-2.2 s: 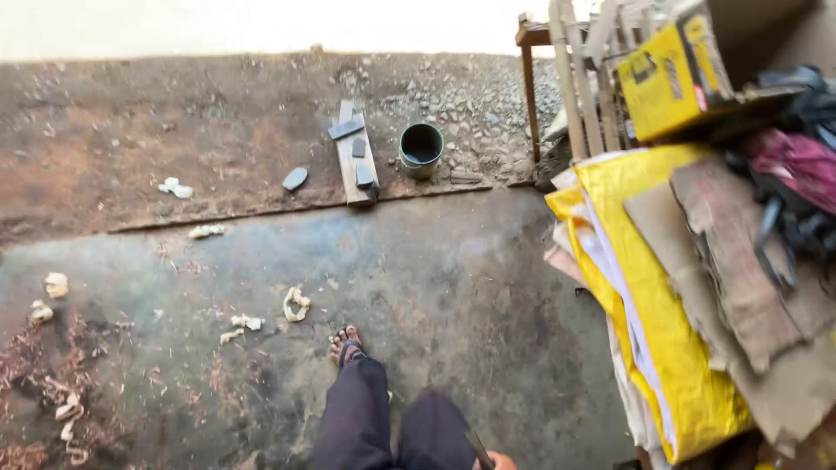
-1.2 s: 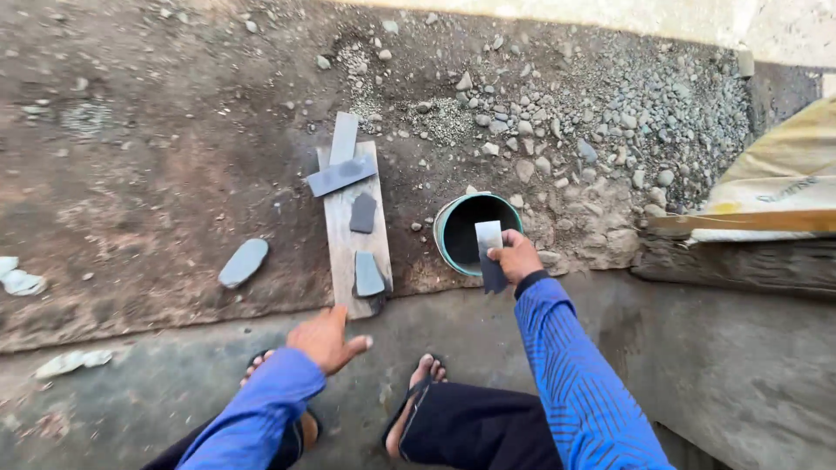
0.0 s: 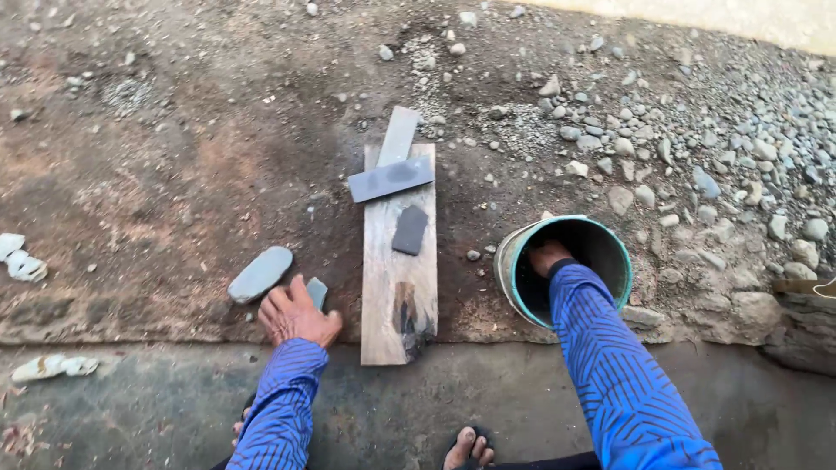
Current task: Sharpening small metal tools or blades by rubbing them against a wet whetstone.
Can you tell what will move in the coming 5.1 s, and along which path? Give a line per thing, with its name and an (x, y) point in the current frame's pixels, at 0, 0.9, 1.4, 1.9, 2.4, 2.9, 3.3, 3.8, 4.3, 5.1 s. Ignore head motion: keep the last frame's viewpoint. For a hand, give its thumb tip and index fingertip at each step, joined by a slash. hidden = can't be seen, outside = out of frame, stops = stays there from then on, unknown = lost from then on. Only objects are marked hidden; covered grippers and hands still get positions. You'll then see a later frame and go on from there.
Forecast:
flat metal plane blade: hidden (560, 247) (675, 215) (673, 214) (582, 230) (560, 213) (563, 217) (544, 236) (542, 271) (523, 245)
long dark gray whetstone: (391, 179) (457, 218) (438, 235) (423, 249) (410, 261) (415, 271) (415, 271) (415, 271) (415, 271) (397, 258)
long light gray whetstone: (398, 136) (398, 136) (398, 136) (398, 136) (398, 136) (398, 136) (399, 127) (405, 131) (417, 147) (400, 152)
small dark whetstone piece: (410, 230) (410, 230) (410, 230) (410, 230) (410, 230) (411, 190) stops
left hand: (334, 307)/(302, 275) (461, 252)/(425, 236) (552, 235)/(542, 228) (555, 257)/(547, 254) (420, 291)/(385, 279) (417, 207)/(387, 188) (385, 133)/(375, 146) (381, 152)/(373, 138) (390, 165)/(374, 146) (407, 263)/(414, 262)
right hand: (534, 258)/(532, 258) (565, 252)/(559, 245) (684, 204)/(680, 182) (684, 206)/(682, 188) (583, 222)/(572, 213) (570, 219)/(565, 213) (574, 222)/(572, 218) (554, 236)/(557, 229) (537, 235)/(536, 235) (525, 239)/(521, 231)

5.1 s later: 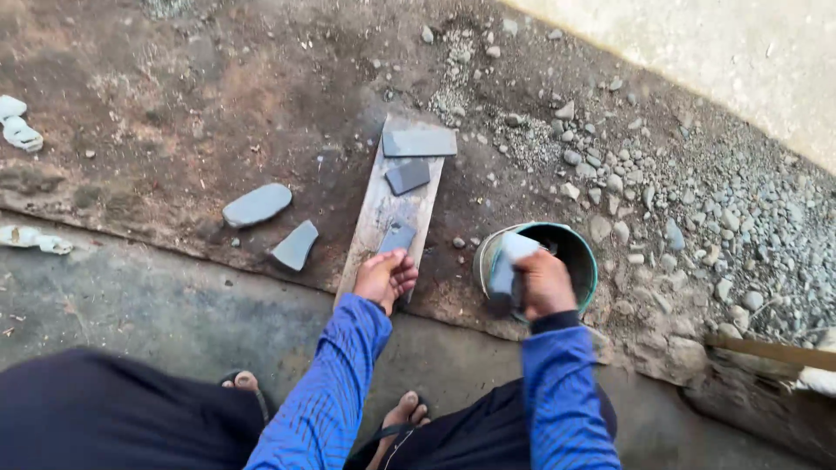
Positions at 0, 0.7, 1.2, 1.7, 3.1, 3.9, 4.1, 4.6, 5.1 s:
flat metal plane blade: (509, 270) (445, 296) (432, 291) (434, 293) (430, 298) (428, 302) (435, 274) (415, 284) (411, 234)
long dark gray whetstone: (393, 248) (398, 253) (397, 251) (399, 254) (406, 242) (406, 242) (415, 254) (418, 250) (412, 255)
left hand: (398, 258)/(404, 258) (407, 292)/(381, 266) (416, 290)/(384, 265) (418, 290)/(383, 263) (434, 292)/(448, 276) (421, 278)/(417, 240) (411, 292)/(389, 267) (408, 295)/(395, 289) (407, 300)/(393, 292)
right hand: (513, 265)/(511, 257) (459, 276)/(435, 270) (432, 288)/(425, 274) (437, 290)/(428, 277) (435, 295)/(426, 277) (438, 299)/(425, 279) (423, 281)/(444, 263) (405, 284)/(426, 274) (399, 247)/(421, 241)

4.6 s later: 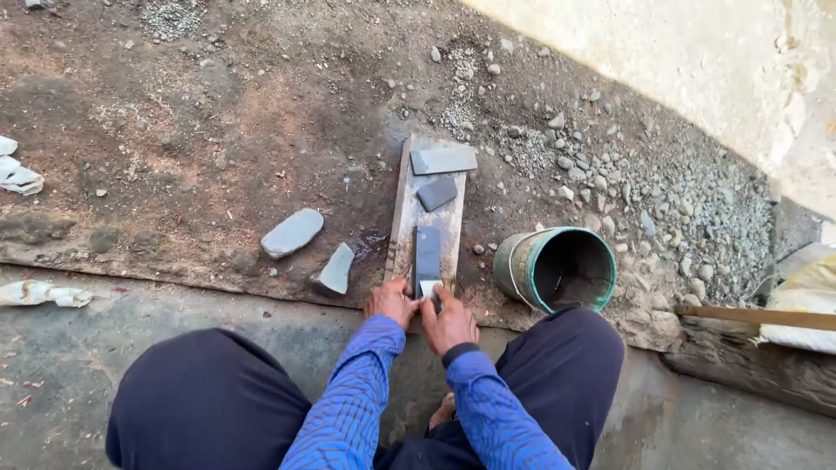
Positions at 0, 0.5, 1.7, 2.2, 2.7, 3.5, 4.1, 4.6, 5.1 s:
flat metal plane blade: (432, 292) (422, 245) (614, 268) (515, 251) (539, 255) (453, 255) (439, 256) (429, 280) (446, 232)
long dark gray whetstone: (427, 258) (418, 263) (443, 277) (435, 264) (431, 264) (426, 256) (427, 244) (433, 245) (436, 239)
small dark whetstone piece: (436, 193) (436, 193) (466, 186) (445, 184) stops
left hand: (421, 303)/(407, 298) (420, 308)/(404, 301) (466, 207)/(458, 180) (452, 302)/(419, 278) (441, 306)/(414, 279) (388, 270)/(385, 271) (423, 287)/(399, 274) (422, 294)/(408, 296) (431, 299)/(412, 298)
right hand: (426, 295)/(439, 282) (414, 260)/(430, 250) (619, 249)/(608, 240) (517, 261)/(522, 262) (533, 270)/(554, 261) (445, 265)/(480, 249) (432, 262)/(459, 250) (421, 276)/(438, 271) (436, 246)/(451, 244)

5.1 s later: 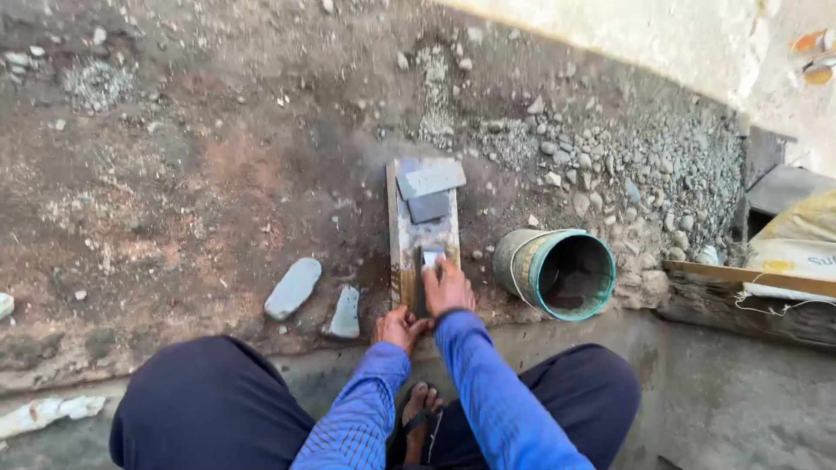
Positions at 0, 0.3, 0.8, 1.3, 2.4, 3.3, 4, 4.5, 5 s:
flat metal plane blade: (434, 264) (436, 290) (434, 314) (438, 286) (436, 256) (436, 304) (437, 299) (440, 248) (433, 295)
left hand: (426, 326)/(407, 327) (425, 325)/(409, 327) (425, 324)/(406, 323) (430, 326)/(406, 327) (429, 325)/(404, 323) (429, 319)/(408, 317) (429, 316)/(410, 312) (438, 323)/(410, 320) (429, 315)/(410, 310)
right hand: (427, 282)/(440, 273) (430, 292)/(442, 281) (430, 311)/(441, 297) (429, 298)/(443, 289) (428, 274)/(442, 267) (430, 298)/(442, 287) (431, 293)/(444, 281) (435, 264)/(446, 257) (429, 296)/(439, 286)

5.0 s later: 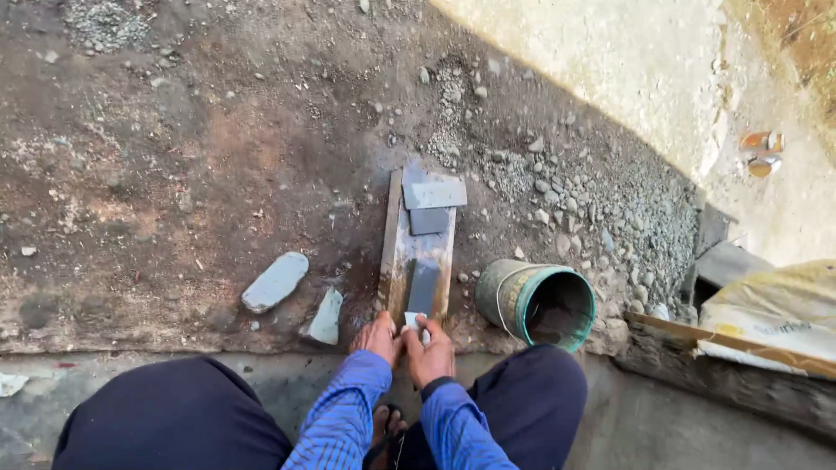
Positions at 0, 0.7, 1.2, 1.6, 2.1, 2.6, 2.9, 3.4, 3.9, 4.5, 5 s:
flat metal plane blade: (417, 325) (417, 329) (430, 272) (430, 286) (423, 296) (429, 285) (425, 274) (417, 321) (428, 271) (432, 280) (424, 308)
right hand: (412, 325)/(423, 316) (413, 319)/(424, 311) (422, 288)/(431, 287) (422, 295)/(429, 294) (416, 296)/(428, 288) (417, 301)/(429, 292) (417, 293)/(429, 287) (413, 322)/(424, 311) (420, 278)/(433, 271) (420, 297)/(431, 291) (418, 306)/(428, 301)

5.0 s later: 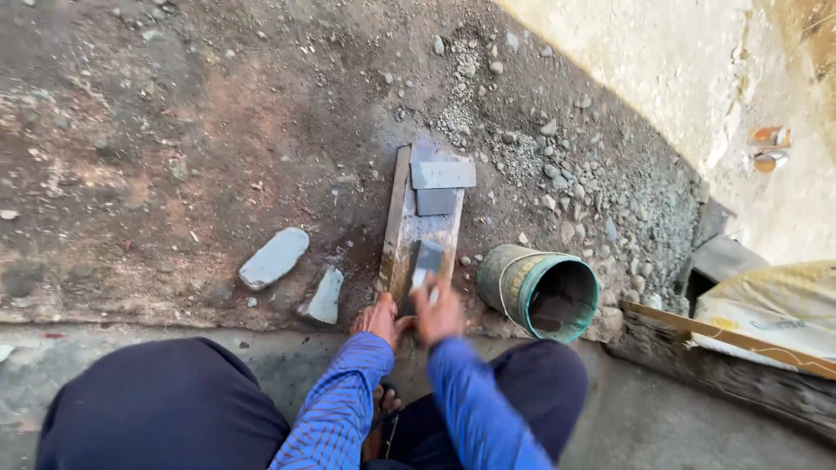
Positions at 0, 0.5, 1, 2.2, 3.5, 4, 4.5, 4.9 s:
flat metal plane blade: (425, 283) (429, 262) (422, 282) (436, 248) (432, 251) (422, 292) (433, 250) (427, 241)
right hand: (419, 281)/(429, 276) (417, 273)/(430, 264) (414, 284)/(430, 272) (422, 263)/(432, 257) (418, 267)/(429, 262) (416, 280)/(426, 273) (421, 268)/(433, 262) (417, 262)/(427, 257)

